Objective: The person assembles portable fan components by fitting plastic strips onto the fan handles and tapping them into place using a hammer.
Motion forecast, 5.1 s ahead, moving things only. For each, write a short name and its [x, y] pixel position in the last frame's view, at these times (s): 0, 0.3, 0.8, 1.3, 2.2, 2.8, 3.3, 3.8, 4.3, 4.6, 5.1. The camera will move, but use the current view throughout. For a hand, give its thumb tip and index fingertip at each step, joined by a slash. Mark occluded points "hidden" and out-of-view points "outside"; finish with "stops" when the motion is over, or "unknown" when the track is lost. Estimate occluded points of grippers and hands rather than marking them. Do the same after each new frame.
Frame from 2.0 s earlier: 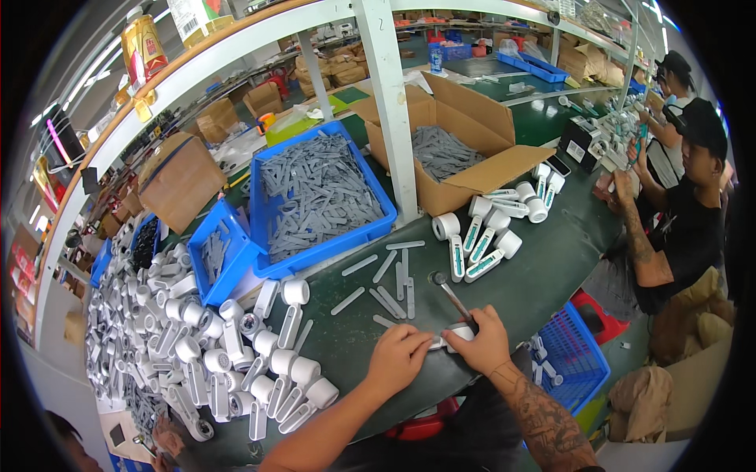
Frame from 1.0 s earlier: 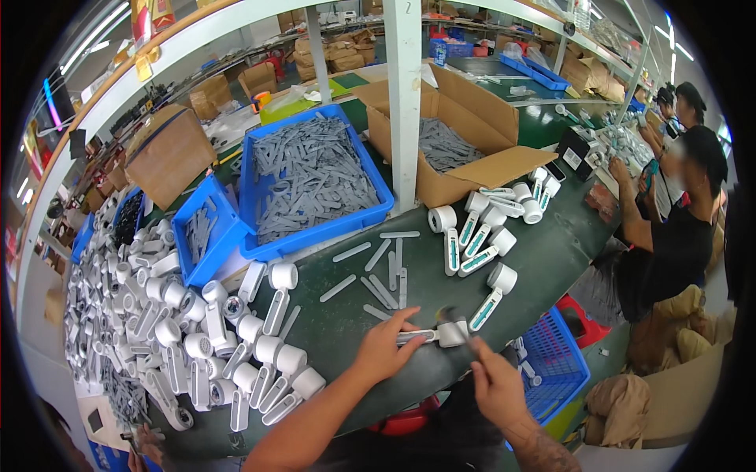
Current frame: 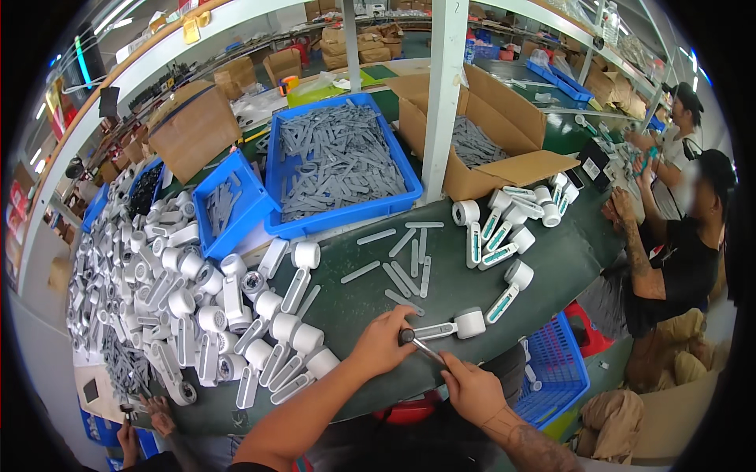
small hammer: [429, 350] [445, 346] [553, 265] [542, 267] stops
white portable fan: [454, 327] [447, 323] [185, 301] [178, 310] hidden hidden hidden hidden hidden hidden hidden
small bunch of gray plastic strips: [398, 263] [398, 263] [398, 263] [398, 263] [403, 264] [391, 291] [367, 246] [407, 238] [400, 244] [417, 229] [423, 243]
left hand: [419, 346]/[414, 318] [418, 347]/[413, 327] [187, 327]/[181, 330] [184, 306]/[176, 296] [392, 289]/[392, 273] [386, 298]/[382, 286] [361, 263]/[361, 249] [419, 249]/[385, 231] [402, 255]/[394, 232] [417, 243]/[408, 218] [416, 254]/[408, 243]
right hand: [451, 375]/[450, 351] [462, 368]/[463, 344] [558, 283]/[561, 278] [548, 284]/[552, 281] stops

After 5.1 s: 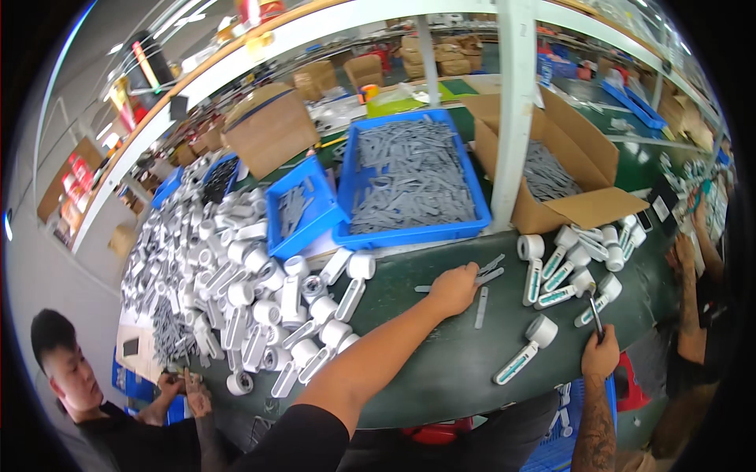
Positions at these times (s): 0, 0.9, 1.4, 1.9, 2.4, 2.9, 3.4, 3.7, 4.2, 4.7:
small hammer: [595, 316] [601, 317] [597, 315] [593, 313] [527, 324] [520, 322] [521, 325] [531, 364] [517, 364] [508, 371]
white portable fan: [528, 349] [528, 349] [528, 349] [528, 349] [523, 350] [496, 350] [494, 352] stops
small bunch of gray plastic strips: [484, 273] [301, 209] stops
gray plastic strip: [481, 308] [481, 308] [481, 308] [481, 308] [478, 303] [484, 353] [483, 354] [477, 352] [473, 355] [471, 360]
left hand: [476, 283]/[470, 271] [351, 200]/[328, 201] [336, 225]/[320, 223] [347, 222]/[322, 213] [480, 298]/[467, 287] [479, 352]/[486, 341] [479, 348]/[484, 340] [483, 355]/[488, 337] [477, 358]/[483, 330] [463, 371]/[459, 355]

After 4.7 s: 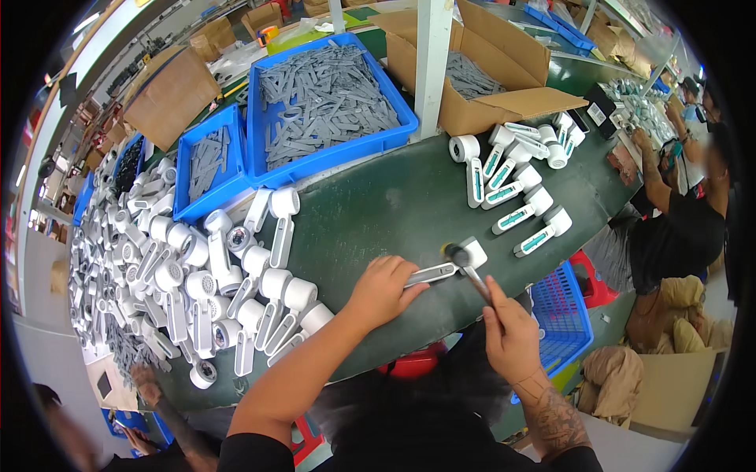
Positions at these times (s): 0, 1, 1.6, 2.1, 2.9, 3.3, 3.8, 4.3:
small hammer: [475, 278] [485, 278] [388, 268] [448, 236] [448, 290] [543, 255] [477, 277] [459, 261]
white portable fan: [450, 267] [443, 269] [465, 260] [452, 262] [456, 259] [453, 248] [170, 342] hidden
gray plastic strip: [430, 275] [429, 278] [415, 283] [434, 273] [442, 267] [442, 258] [174, 362] hidden
left hand: [424, 289]/[415, 273] [428, 290]/[420, 276] [422, 289]/[415, 272] [429, 288]/[419, 279] [428, 285]/[422, 258] [434, 280]/[443, 258] [185, 362]/[177, 361] [152, 326]/[149, 326]
right hand: [484, 311]/[486, 279] [487, 305]/[489, 274] [422, 286]/[422, 267] [463, 274]/[463, 252] [470, 314]/[467, 290] [527, 274]/[530, 267] [493, 264]/[493, 260] [468, 249]/[480, 253]

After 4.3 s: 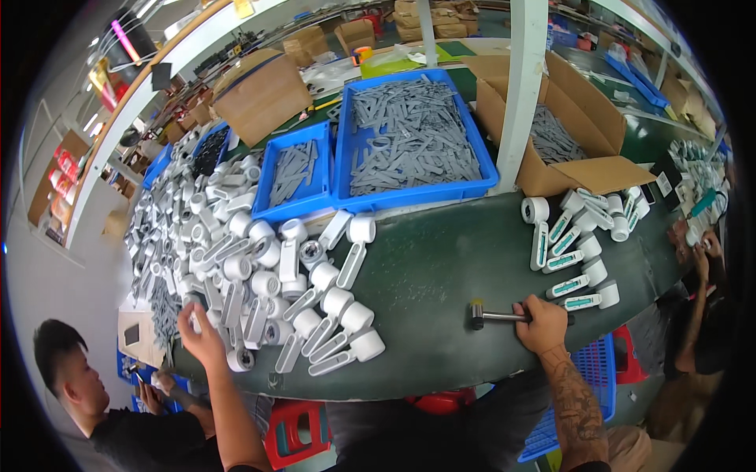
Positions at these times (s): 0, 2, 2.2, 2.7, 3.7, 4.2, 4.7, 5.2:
small hammer: [506, 316] [505, 314] [494, 312] [492, 311] [493, 310] [501, 311] [607, 262] [578, 303]
white portable fan: [594, 299] [594, 299] [594, 299] [594, 299] [594, 299] [594, 299] [584, 294] [539, 328]
large handful of gray plastic strips: hidden [457, 145] [463, 242] [443, 261] [452, 275] stops
left hand: [199, 308]/[196, 307] [438, 164]/[436, 122] [447, 275]/[469, 248] [439, 252]/[460, 228] [490, 291]/[498, 242] [534, 455]/[552, 355] [436, 339]/[428, 323] [444, 304]/[445, 300]
right hand: [516, 306]/[526, 312] [511, 307]/[524, 308] [510, 305]/[523, 309] [510, 304]/[523, 307] [509, 303]/[523, 305] [514, 304]/[529, 308] [607, 278]/[614, 262] [562, 320]/[574, 313]

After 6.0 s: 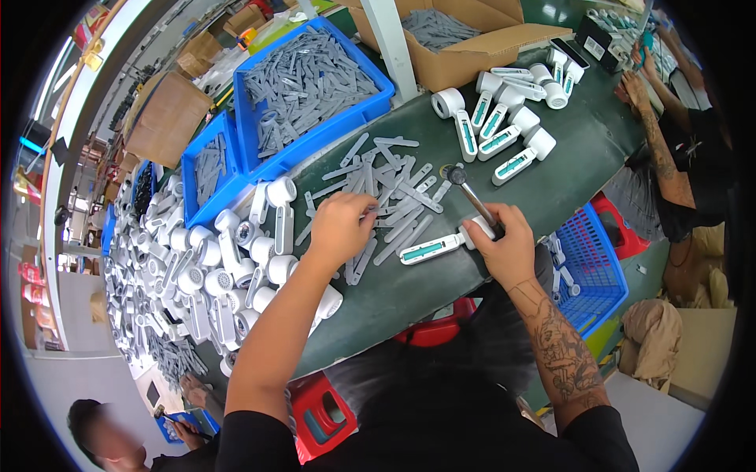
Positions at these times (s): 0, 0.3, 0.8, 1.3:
left hand: [376, 218]/[376, 211] [398, 207]/[399, 199] [401, 188]/[397, 184] [419, 184]/[420, 174]

